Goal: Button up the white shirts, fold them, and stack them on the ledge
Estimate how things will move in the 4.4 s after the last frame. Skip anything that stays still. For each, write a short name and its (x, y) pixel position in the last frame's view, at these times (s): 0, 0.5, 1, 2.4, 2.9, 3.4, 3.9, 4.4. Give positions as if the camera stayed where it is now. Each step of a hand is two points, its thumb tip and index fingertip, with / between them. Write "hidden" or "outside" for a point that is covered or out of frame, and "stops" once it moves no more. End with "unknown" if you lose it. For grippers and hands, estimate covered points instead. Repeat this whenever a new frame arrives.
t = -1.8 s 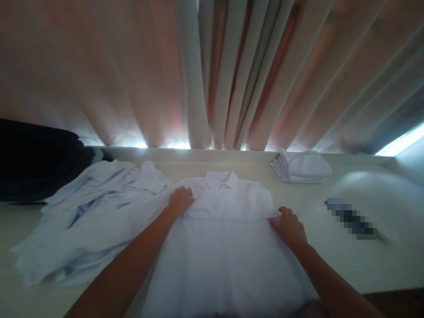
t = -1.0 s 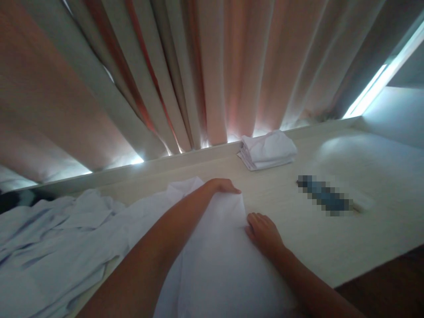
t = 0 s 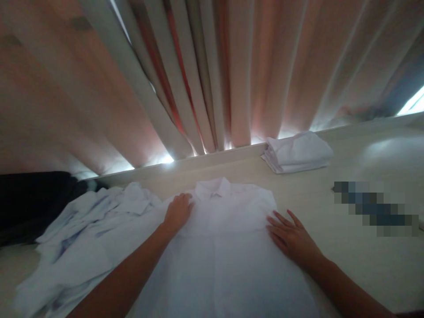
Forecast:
white button-up shirt: (224, 247) (213, 247) (208, 254) (212, 254) (210, 256) (188, 277) (218, 279) (235, 263)
left hand: (195, 203)/(196, 199) (173, 209)/(173, 208) (121, 227)/(123, 224) unknown
right hand: (273, 233)/(266, 229) (250, 241)/(238, 225) (191, 237)/(181, 223) (181, 240)/(177, 229) (180, 242)/(178, 232) (178, 302)/(170, 285) outside (217, 316)/(213, 298)

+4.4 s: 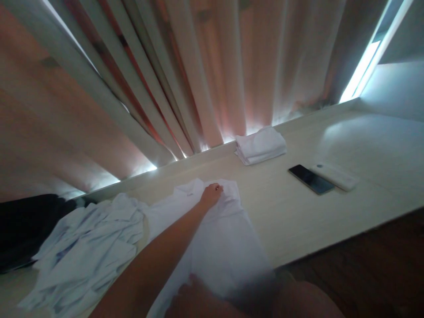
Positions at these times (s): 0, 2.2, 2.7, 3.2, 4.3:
white button-up shirt: (212, 243) (183, 287) outside outside (199, 309)
left hand: (223, 188)/(222, 193) outside outside outside outside

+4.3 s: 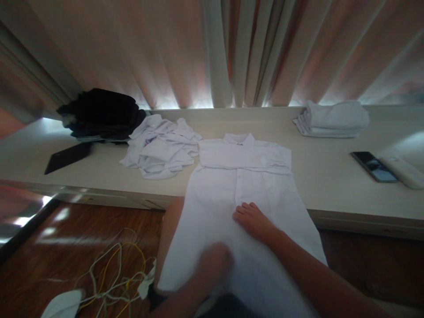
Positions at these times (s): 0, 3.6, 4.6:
white button-up shirt: (242, 208) (242, 166) (240, 165)
left hand: (225, 256)/(225, 258) (206, 135)/(203, 136) (205, 144)/(204, 146)
right hand: (239, 219)/(238, 221) (278, 133)/(282, 136) (199, 197)/(204, 174)

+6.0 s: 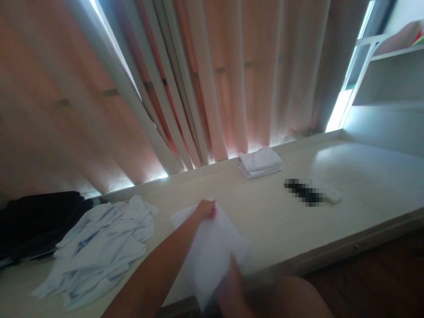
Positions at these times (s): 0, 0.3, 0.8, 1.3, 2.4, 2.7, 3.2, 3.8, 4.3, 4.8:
white button-up shirt: (215, 247) (211, 248) (209, 247) (208, 244) (202, 262) (203, 274) (200, 265) (197, 235) stops
left hand: (218, 202)/(215, 201) (197, 227)/(199, 222) (198, 234)/(200, 221) (201, 232)/(205, 220) (167, 313)/(181, 273) (173, 301)/(183, 276) (172, 278)/(177, 269) (174, 233)/(171, 240) (187, 235)/(186, 221) (187, 236)/(187, 223)

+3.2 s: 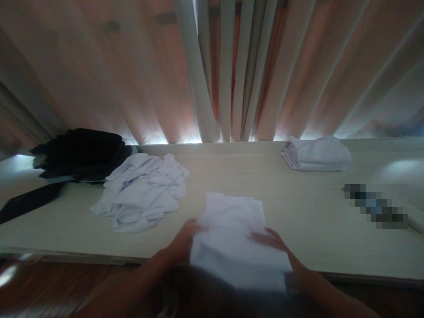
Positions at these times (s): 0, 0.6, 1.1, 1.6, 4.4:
white button-up shirt: (235, 240) (232, 211) (228, 212) (229, 212) (320, 139)
left hand: (206, 242)/(209, 234) (209, 201)/(203, 206) (219, 206)/(219, 193) (218, 207)/(219, 195) (213, 210)/(222, 200)
right hand: (261, 261)/(250, 242) (256, 204)/(262, 194) (231, 217)/(238, 200) (232, 219)/(238, 202) (333, 122)/(334, 123)

